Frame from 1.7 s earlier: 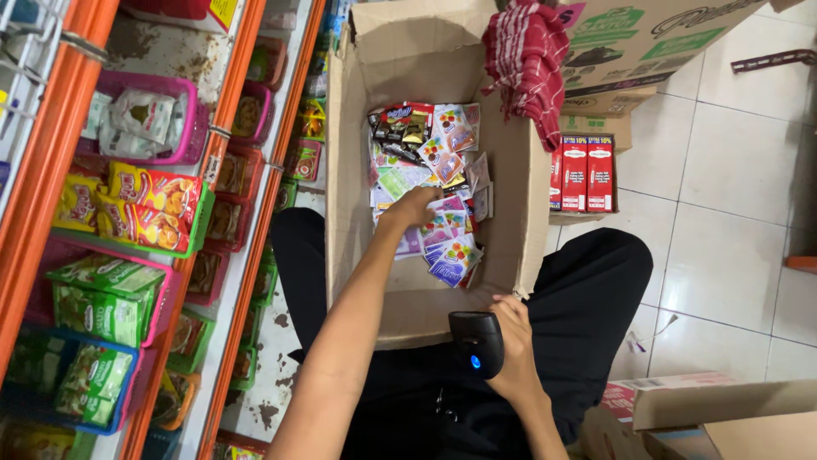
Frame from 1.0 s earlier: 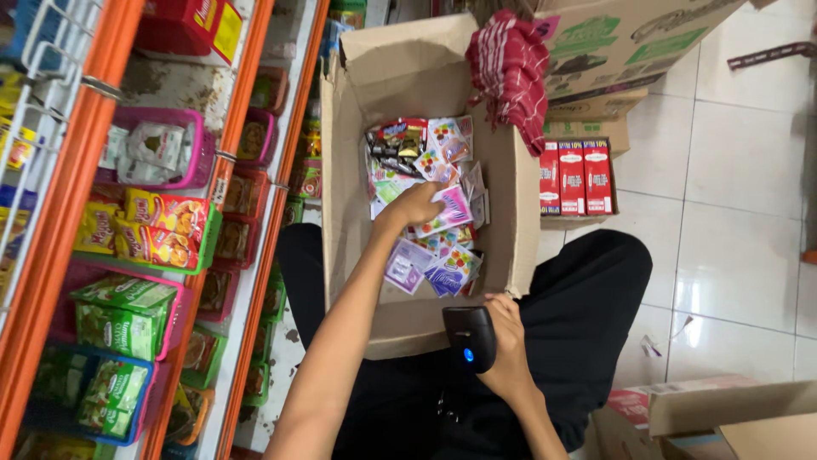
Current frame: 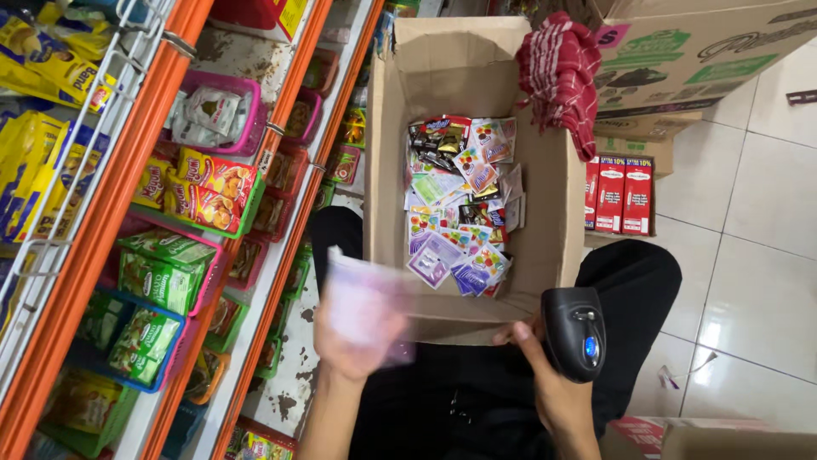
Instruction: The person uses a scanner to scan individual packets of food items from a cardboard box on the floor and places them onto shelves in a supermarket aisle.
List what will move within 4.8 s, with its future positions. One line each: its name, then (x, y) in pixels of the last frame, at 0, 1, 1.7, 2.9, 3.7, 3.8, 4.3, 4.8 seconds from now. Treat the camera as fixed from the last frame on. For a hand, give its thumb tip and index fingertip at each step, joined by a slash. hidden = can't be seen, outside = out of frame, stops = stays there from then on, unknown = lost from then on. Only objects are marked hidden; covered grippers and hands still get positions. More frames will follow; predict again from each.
black barcode scanner: (573, 332) (514, 370) (571, 367) outside hidden hidden hidden hidden
pink Nutrijell packet: (368, 307) (498, 270) (466, 306) outside hidden hidden hidden hidden
left hand: (396, 291)/(415, 303) (472, 256)/(453, 268) (429, 291)/(426, 295) unknown
right hand: (516, 332)/(532, 337) (528, 389)/(520, 361) (530, 366)/(545, 361) outside unknown

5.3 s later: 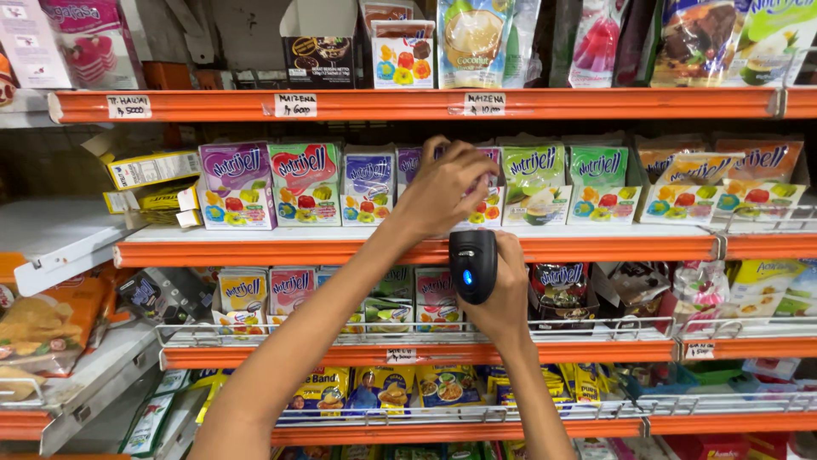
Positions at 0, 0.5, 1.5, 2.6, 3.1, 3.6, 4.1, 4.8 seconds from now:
black barcode scanner: (472, 264) (490, 286) outside outside outside outside outside outside
left hand: (486, 183)/(490, 174) (492, 187)/(491, 176) outside outside outside outside outside outside
right hand: (464, 277)/(468, 247) (487, 309)/(492, 263) outside outside outside outside outside outside

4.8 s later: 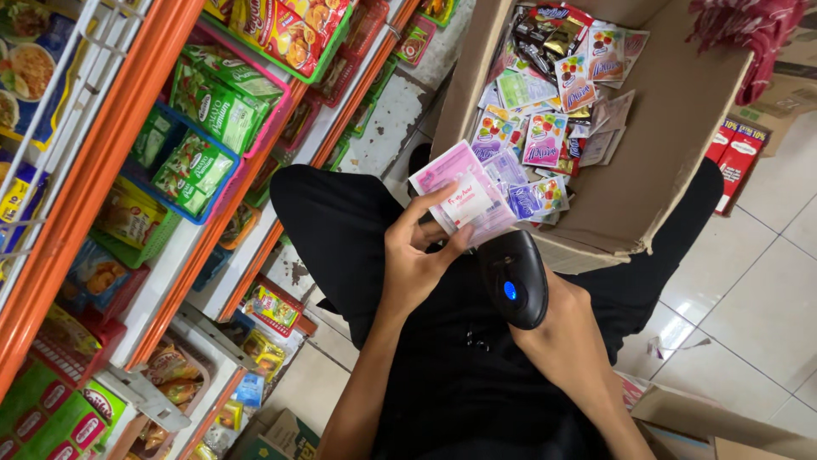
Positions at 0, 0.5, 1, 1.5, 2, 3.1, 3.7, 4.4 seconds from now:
black barcode scanner: (513, 277) (564, 254) (479, 207) (356, 207) hidden hidden (172, 13) (646, 327)
pink Nutrijell packet: (462, 194) (471, 204) (386, 268) (226, 286) hidden hidden hidden hidden
pink Nutrijell packet: (545, 139) (545, 139) (545, 139) hidden hidden hidden hidden (533, 185)
left hand: (473, 232)/(457, 185) (469, 231)/(462, 191) (370, 239)/(361, 198) (214, 311)/(199, 233) unknown
right hand: (515, 307)/(517, 271) (514, 258)/(530, 254) (432, 245)/(444, 229) (324, 252)/(313, 197) unknown

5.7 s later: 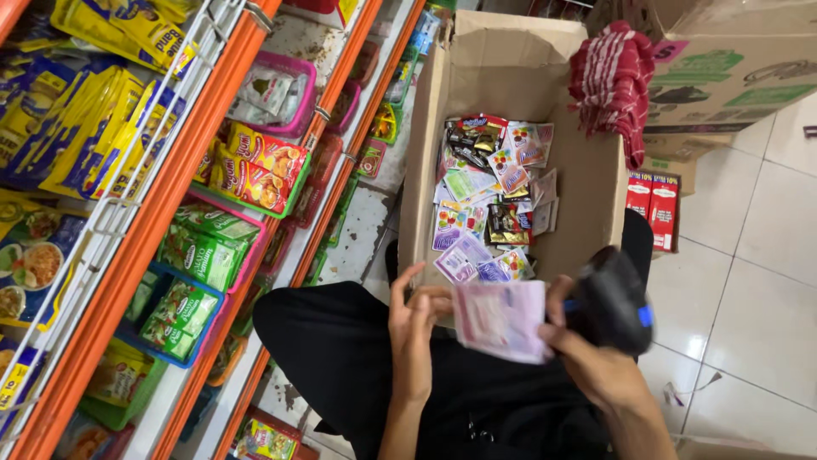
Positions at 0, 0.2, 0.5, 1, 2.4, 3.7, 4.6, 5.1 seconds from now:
black barcode scanner: (610, 302) (586, 279) (596, 282) (596, 296) (483, 322) hidden hidden hidden
pink Nutrijell packet: (500, 319) (497, 309) (533, 322) (510, 299) (339, 395) hidden hidden hidden
left hand: (423, 294)/(429, 266) (408, 302)/(424, 286) (402, 307)/(420, 298) (462, 343)/(465, 300) (358, 401)/(324, 348) unknown
right hand: (537, 327)/(555, 315) (551, 318)/(563, 308) (552, 322)/(567, 308) (522, 316)/(549, 317) (460, 348)/(471, 352) unknown

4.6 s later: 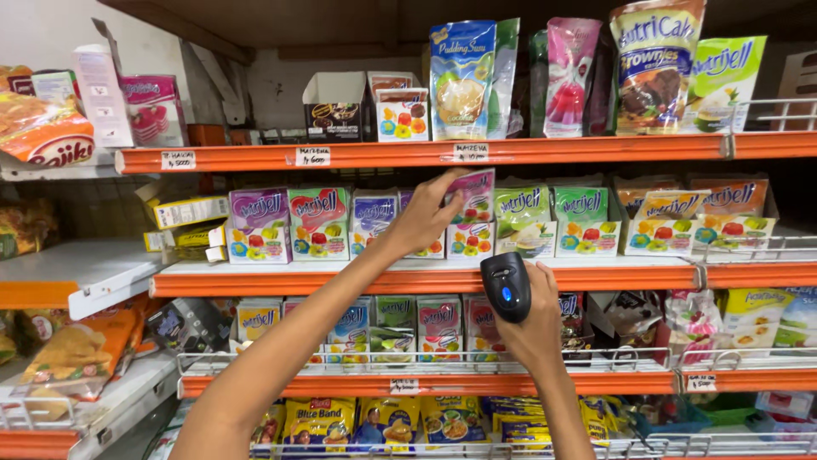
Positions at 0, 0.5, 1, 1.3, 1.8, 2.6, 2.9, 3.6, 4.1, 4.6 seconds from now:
black barcode scanner: (506, 286) (504, 286) (504, 283) (506, 285) (543, 446) outside outside outside outside outside
left hand: (465, 196)/(469, 175) (473, 211)/(473, 179) (460, 208)/(462, 181) (442, 233)/(438, 218) (482, 331)/(482, 315) outside outside outside outside outside
right hand: (494, 296)/(503, 271) (492, 296)/(498, 270) (494, 294)/(499, 268) (495, 293)/(499, 269) outside/(541, 417) outside outside outside outside outside

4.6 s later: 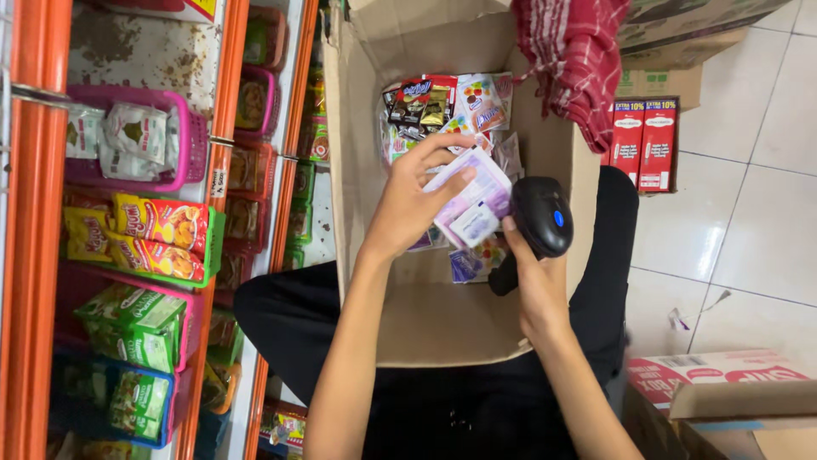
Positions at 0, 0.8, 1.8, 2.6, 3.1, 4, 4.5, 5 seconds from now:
black barcode scanner: (540, 220) (543, 212) (440, 397) (432, 389) (276, 380) hidden hidden hidden
purple Nutrijell packet: (470, 198) (407, 284) (356, 311) (341, 353) outside hidden hidden hidden
left hand: (474, 179)/(472, 148) (331, 269)/(334, 265) (323, 299)/(328, 305) (304, 350)/(309, 372) outside unknown
right hand: (508, 226)/(521, 202) (507, 217)/(505, 211) (472, 415)/(424, 371) (413, 418)/(410, 390) (278, 449)/(276, 422) unknown

